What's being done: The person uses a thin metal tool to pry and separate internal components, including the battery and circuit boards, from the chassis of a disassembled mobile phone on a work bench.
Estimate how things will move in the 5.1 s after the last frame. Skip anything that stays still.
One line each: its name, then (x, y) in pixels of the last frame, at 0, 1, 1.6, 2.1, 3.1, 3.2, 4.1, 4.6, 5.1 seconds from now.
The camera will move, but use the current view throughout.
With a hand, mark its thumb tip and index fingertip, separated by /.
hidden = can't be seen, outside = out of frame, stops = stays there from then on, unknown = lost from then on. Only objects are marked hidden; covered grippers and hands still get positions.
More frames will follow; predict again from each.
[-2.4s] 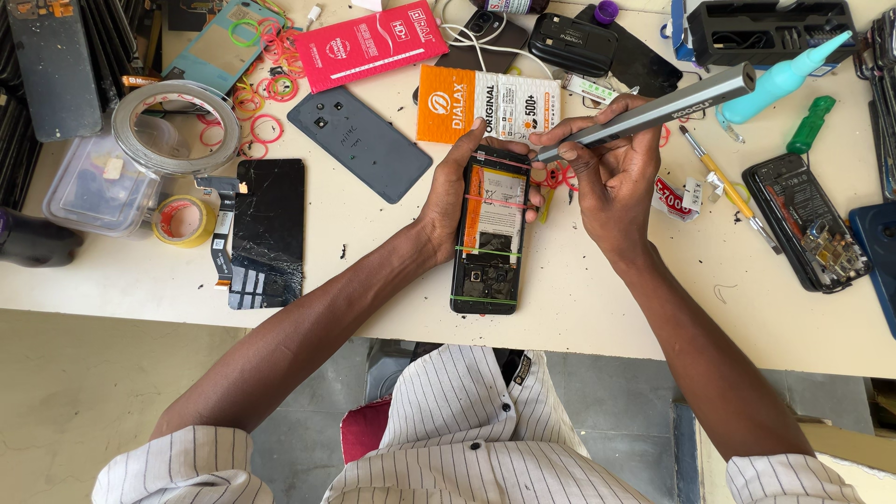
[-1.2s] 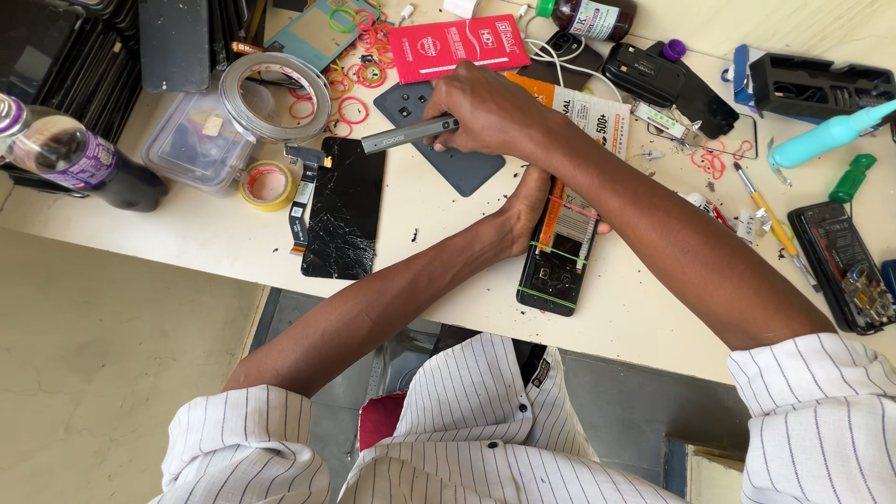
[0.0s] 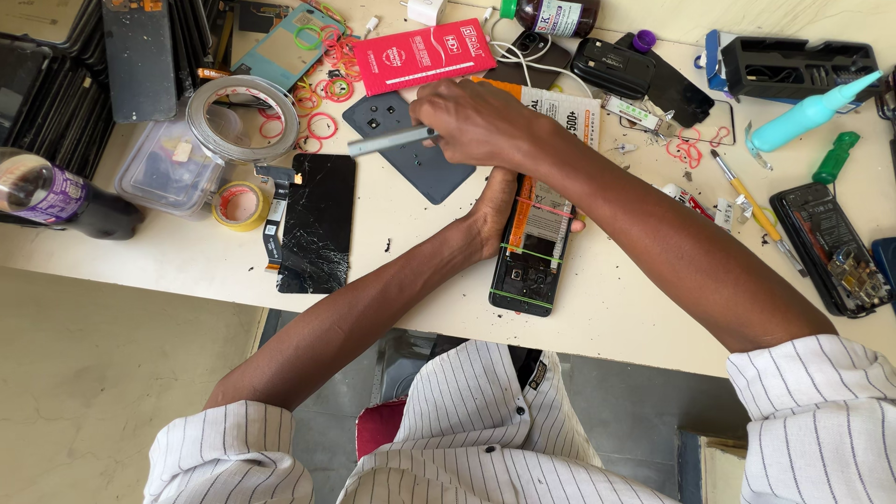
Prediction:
grey pen-shaped screwdriver: (413, 134) (406, 144) (401, 146) (420, 122) (626, 136) (627, 139) (595, 160) (591, 149) (623, 125)
left hand: (535, 148)/(574, 177) (540, 148)/(569, 175) (544, 131)/(588, 163) (547, 141)/(581, 171) (531, 128)/(590, 169) (535, 127)/(594, 169) (543, 130)/(596, 178) (538, 128)/(603, 166) (541, 134)/(581, 167)
right hand: (436, 143)/(425, 124) (424, 163)/(423, 131) (426, 159)/(418, 126) (432, 134)/(437, 109) (592, 153)/(595, 145) (587, 160)/(591, 155) (565, 170)/(565, 156) (562, 175)/(563, 160) (603, 166)/(601, 146)

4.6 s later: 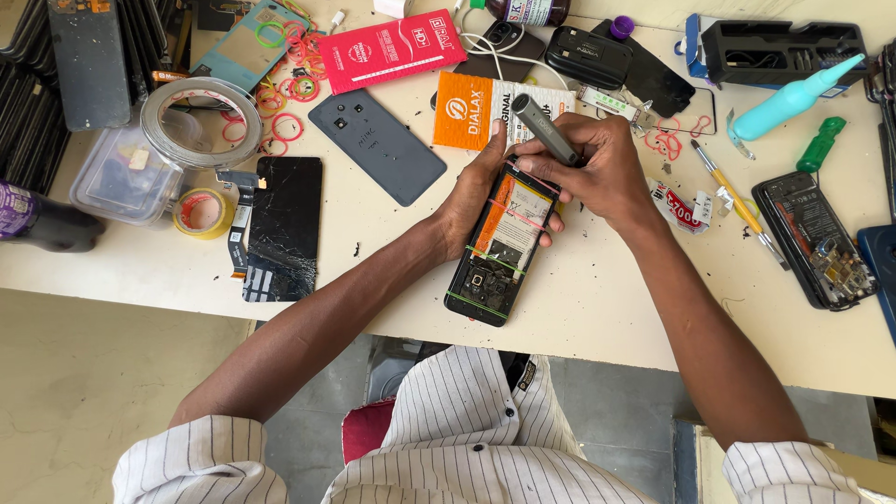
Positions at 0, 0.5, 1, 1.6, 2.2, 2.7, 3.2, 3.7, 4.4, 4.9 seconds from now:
grey pen-shaped screwdriver: (552, 139) (583, 111) (556, 157) (568, 143) (560, 155) (570, 132) (629, 89) (672, 112) (674, 117) (671, 120)
left hand: (493, 119)/(565, 155) (499, 125)/(543, 158) (497, 125)/(558, 161) (478, 123)/(538, 142) (486, 123)/(553, 164) (490, 124)/(541, 145) stops
right hand: (523, 167)/(524, 151) (565, 155)/(563, 135) (551, 177)/(565, 170) (557, 171)/(558, 158) (550, 176)/(556, 162) (554, 179)/(559, 165) (614, 117)/(615, 79) (605, 136)/(636, 117) (603, 142)/(637, 120) (598, 143)/(632, 121)

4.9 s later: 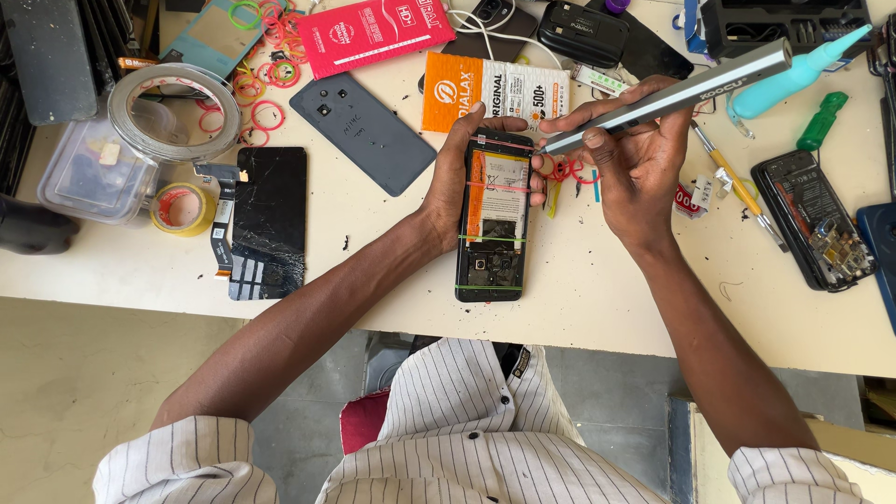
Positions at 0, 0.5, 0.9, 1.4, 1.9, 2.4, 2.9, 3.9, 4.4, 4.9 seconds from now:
grey pen-shaped screwdriver: (664, 101) (658, 109) (652, 109) (651, 108) (653, 108) (651, 110) (648, 110) (623, 68) (348, 135) (343, 145)
left hand: (475, 105)/(526, 128) (475, 104)/(527, 128) (476, 106)/(528, 131) (477, 103)/(532, 132) (478, 103)/(533, 132) (479, 104)/(533, 134) (479, 104)/(533, 134) (481, 103)/(532, 134) (485, 121)/(537, 147) (482, 118)/(534, 151)
right hand: (589, 126)/(624, 102) (583, 130)/(619, 110) (581, 132)/(615, 112) (582, 129)/(616, 111) (581, 127)/(614, 111) (579, 131)/(613, 105) (578, 133)/(611, 108) (555, 115)/(572, 80) (377, 154)/(363, 131) (375, 152)/(363, 134)

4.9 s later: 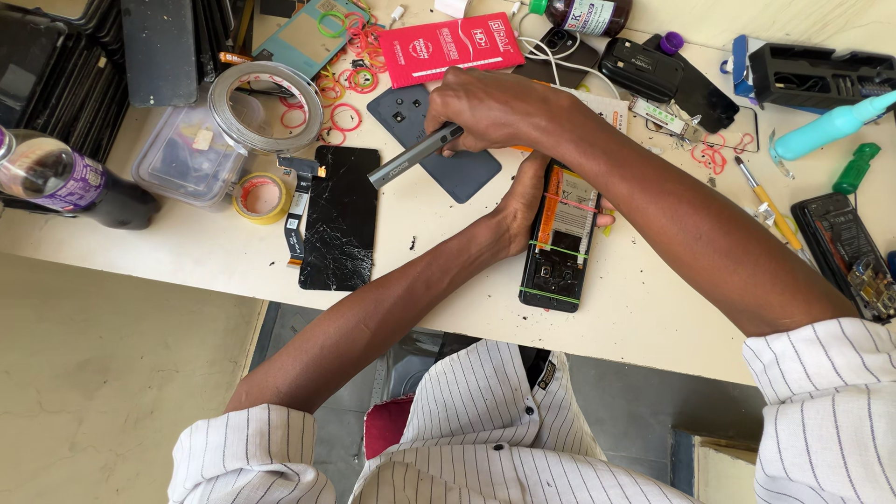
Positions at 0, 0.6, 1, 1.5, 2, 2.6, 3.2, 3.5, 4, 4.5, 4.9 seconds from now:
grey pen-shaped screwdriver: (423, 150) (425, 154) (454, 107) (653, 121) (623, 150) (616, 156) (615, 136) (618, 133) (742, 114) (725, 135) (725, 133)
left hand: (561, 137)/(605, 172) (563, 141)/(605, 167) (563, 134)/(616, 165) (575, 127)/(629, 168) (567, 122)/(634, 179) (564, 125)/(624, 181) (568, 129)/(633, 158) (569, 135)/(628, 167) (565, 130)/(585, 183) (565, 135)/(606, 170) (567, 133)/(594, 177)
right hand: (453, 159)/(442, 141) (459, 147)/(445, 141) (481, 122)/(479, 105) (633, 142)/(633, 140) (602, 166)/(607, 156) (592, 168)/(598, 155) (591, 172)/(594, 160) (601, 171)/(597, 148) (689, 129)/(712, 113) (654, 147)/(692, 130) (651, 149)/(688, 134)

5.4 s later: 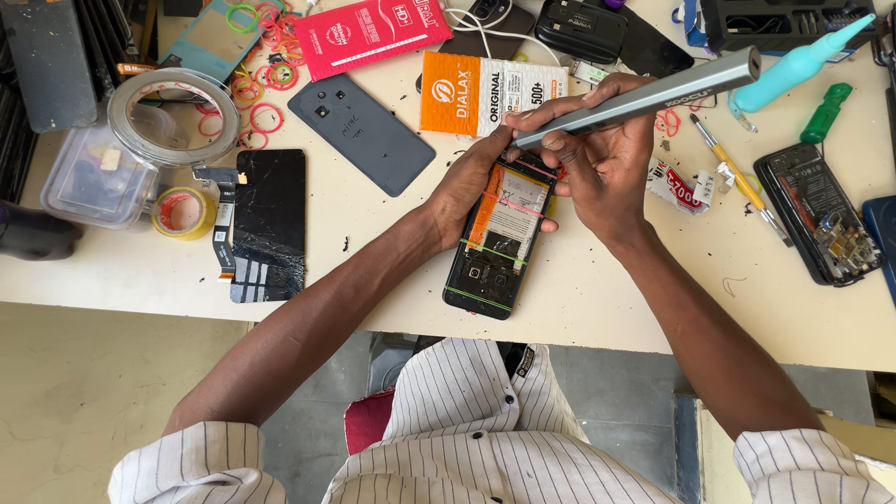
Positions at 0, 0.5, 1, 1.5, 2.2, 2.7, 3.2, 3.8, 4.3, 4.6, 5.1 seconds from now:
grey pen-shaped screwdriver: (634, 104) (623, 94) (621, 96) (623, 93) (620, 101) (619, 99) (619, 100) (619, 97) (612, 103) (617, 106) (492, 48)
left hand: (503, 121)/(540, 147) (490, 107)/(548, 137) (484, 109)/(544, 132) (477, 106)/(547, 133) (477, 107)/(541, 134) (475, 106)/(544, 131) (477, 108)/(543, 131) (476, 106)/(543, 140) (477, 107)/(546, 130) (477, 103)/(546, 136) (485, 106)/(541, 149)
right hand: (551, 133)/(591, 111) (543, 126)/(578, 96) (543, 127)/(579, 96) (542, 128)/(579, 97) (539, 131)/(573, 99) (541, 129)/(573, 101) (542, 132)/(572, 101) (539, 130)/(571, 101) (536, 133)/(564, 107) (542, 135)/(568, 102) (501, 98)/(495, 73)

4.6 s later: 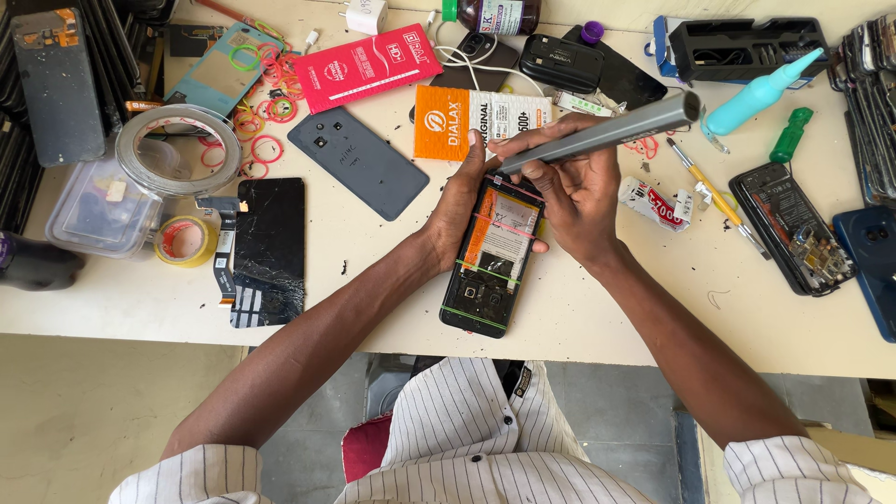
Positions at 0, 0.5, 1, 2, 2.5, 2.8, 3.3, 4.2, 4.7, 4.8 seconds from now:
opened black phone with rubber bands: (493, 255) (492, 252) (498, 244) (493, 225) (465, 170) (495, 167) (525, 240) (507, 212) stops
grey pen-shaped screwdriver: (599, 134) (482, 83) (354, 163) (547, 53) (587, 100) (603, 72) (548, 64) (592, 96) (584, 105) (575, 112)
left hand: (469, 131)/(536, 161) (477, 133)/(531, 172) (495, 150)/(526, 170) (459, 132)/(505, 136) (369, 131)/(417, 73) (394, 117)/(482, 93) (503, 156)/(586, 195) (521, 189)/(526, 150) (498, 156)/(527, 154) (498, 157)/(525, 157)
right hand: (531, 161)/(553, 131) (492, 128)/(485, 105) (386, 182)/(387, 153) (538, 84)/(541, 85) (556, 132)/(554, 136) (571, 102)/(573, 102) (537, 101)/(539, 98) (571, 129)/(570, 130) (564, 138)/(565, 137) (557, 139)/(562, 140)

